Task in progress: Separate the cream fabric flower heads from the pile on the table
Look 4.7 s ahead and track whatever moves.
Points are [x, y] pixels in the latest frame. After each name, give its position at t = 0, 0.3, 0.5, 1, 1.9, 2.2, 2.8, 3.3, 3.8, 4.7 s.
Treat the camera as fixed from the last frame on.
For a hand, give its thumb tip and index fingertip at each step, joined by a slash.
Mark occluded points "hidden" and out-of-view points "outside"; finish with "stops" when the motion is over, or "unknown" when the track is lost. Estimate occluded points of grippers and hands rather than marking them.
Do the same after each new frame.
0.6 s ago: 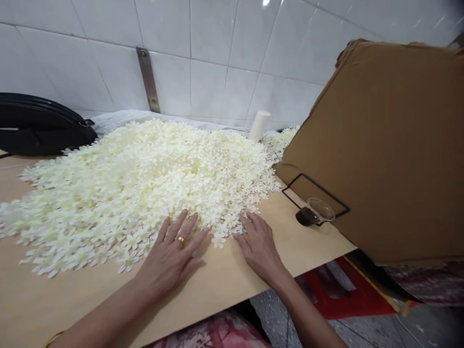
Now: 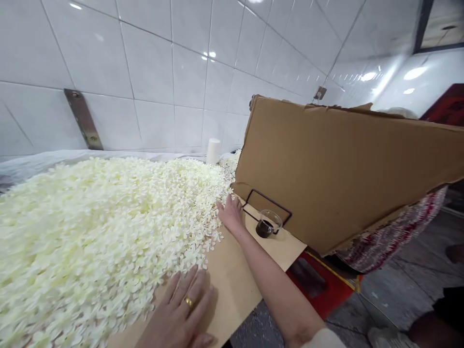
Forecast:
cream fabric flower head: hidden hidden hidden [230, 200] [121, 253] [121, 257] [131, 250] [124, 253] [117, 254] [128, 252]
left hand: [207, 327]/[212, 289] [202, 314]/[205, 282] [208, 318]/[205, 290] [212, 329]/[212, 293] [125, 255]/[124, 263] [128, 255]/[125, 264] [124, 252]/[123, 258] [124, 252]/[122, 262] [119, 252]/[119, 261] [122, 252]/[122, 268]
right hand: [219, 203]/[228, 196] [217, 205]/[221, 199] [230, 203]/[229, 198] [227, 200]/[227, 203] [129, 248]/[128, 245] [122, 250]/[125, 256] [137, 241]/[138, 235] [133, 248]/[130, 244] [130, 249]/[123, 247] [132, 246]/[136, 253]

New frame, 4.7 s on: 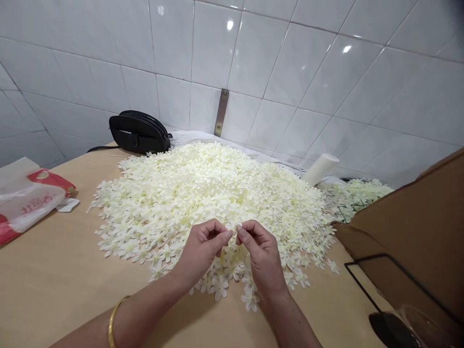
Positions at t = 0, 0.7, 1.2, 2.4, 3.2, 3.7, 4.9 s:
left hand: [233, 231]/[226, 243] [140, 264]/[142, 268] [153, 294]/[163, 298] [181, 337]/[192, 336] [184, 340]/[189, 339] [188, 344]/[192, 345] [187, 346]/[192, 342]
right hand: [238, 229]/[238, 237] [235, 238]/[227, 233] [257, 343]/[248, 330] [247, 287]/[232, 271] [260, 306]/[251, 294] [252, 303]/[239, 282] [271, 277]/[262, 275]

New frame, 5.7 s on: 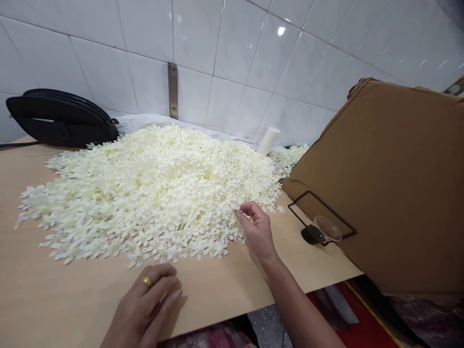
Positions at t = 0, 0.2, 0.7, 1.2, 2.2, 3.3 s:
left hand: [177, 297]/[182, 291] [177, 304]/[185, 295] [179, 303]/[183, 302] [182, 303]/[182, 298] [151, 283]/[141, 257] [191, 232]/[183, 201]
right hand: [240, 212]/[239, 212] [233, 219]/[229, 220] [233, 243]/[225, 237] [227, 253]/[237, 227] [219, 257]/[221, 232] [189, 212]/[190, 188]

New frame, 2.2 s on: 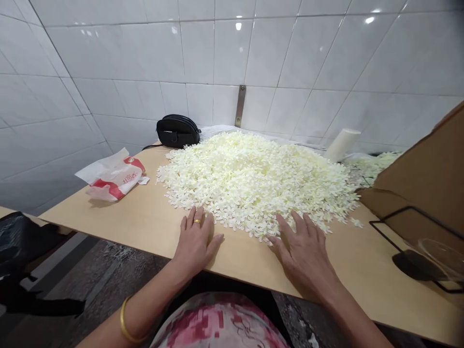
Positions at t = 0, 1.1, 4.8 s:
left hand: [219, 233]/[213, 215] [248, 211]/[243, 185] [166, 166]/[163, 165]
right hand: [274, 235]/[277, 217] [248, 194]/[250, 175] [257, 197]/[253, 186]

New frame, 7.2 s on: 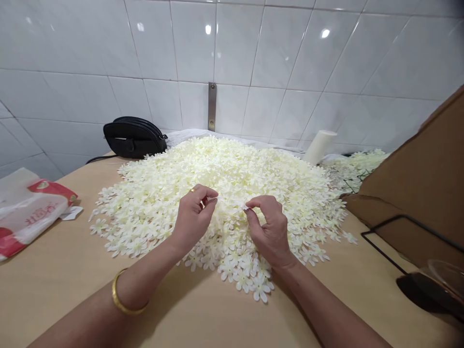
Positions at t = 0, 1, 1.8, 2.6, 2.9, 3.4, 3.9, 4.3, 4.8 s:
cream fabric flower head: hidden hidden hidden hidden hidden [265, 273] [288, 277] [301, 294] [302, 294]
left hand: [218, 201]/[219, 202] [194, 213]/[192, 219] [185, 291]/[194, 287] [243, 347]/[254, 309] outside/[265, 321] outside/[261, 322] outside/[258, 323] outside/[257, 331] outside/[262, 325]
right hand: [250, 210]/[246, 210] [250, 211]/[243, 207] [257, 226]/[250, 225] [288, 293]/[268, 274] [284, 281]/[273, 276] [273, 281]/[266, 275] [300, 280]/[300, 295] [319, 293]/[312, 299] [306, 286]/[294, 276]

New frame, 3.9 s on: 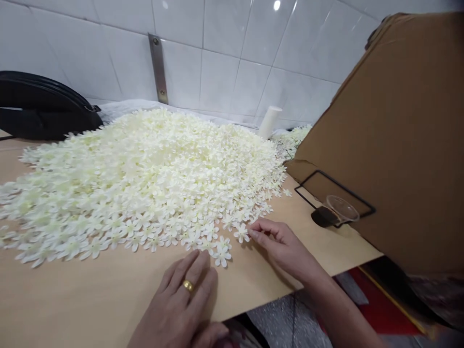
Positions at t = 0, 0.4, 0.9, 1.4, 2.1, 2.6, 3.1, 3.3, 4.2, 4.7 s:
cream fabric flower head: [241, 232] [251, 241] [252, 241] hidden hidden hidden hidden hidden hidden hidden
left hand: [219, 319]/[218, 274] [219, 320]/[217, 280] [223, 330]/[221, 274] [214, 269]/[217, 251] [177, 191]/[171, 174] [185, 198]/[174, 180] [186, 193]/[176, 170] [196, 174]/[189, 152] [175, 154]/[167, 151] [170, 170]/[169, 156]
right hand: [250, 231]/[250, 242] [263, 237]/[259, 242] [255, 235]/[246, 230] [242, 215]/[238, 223] [249, 167]/[256, 158] unknown

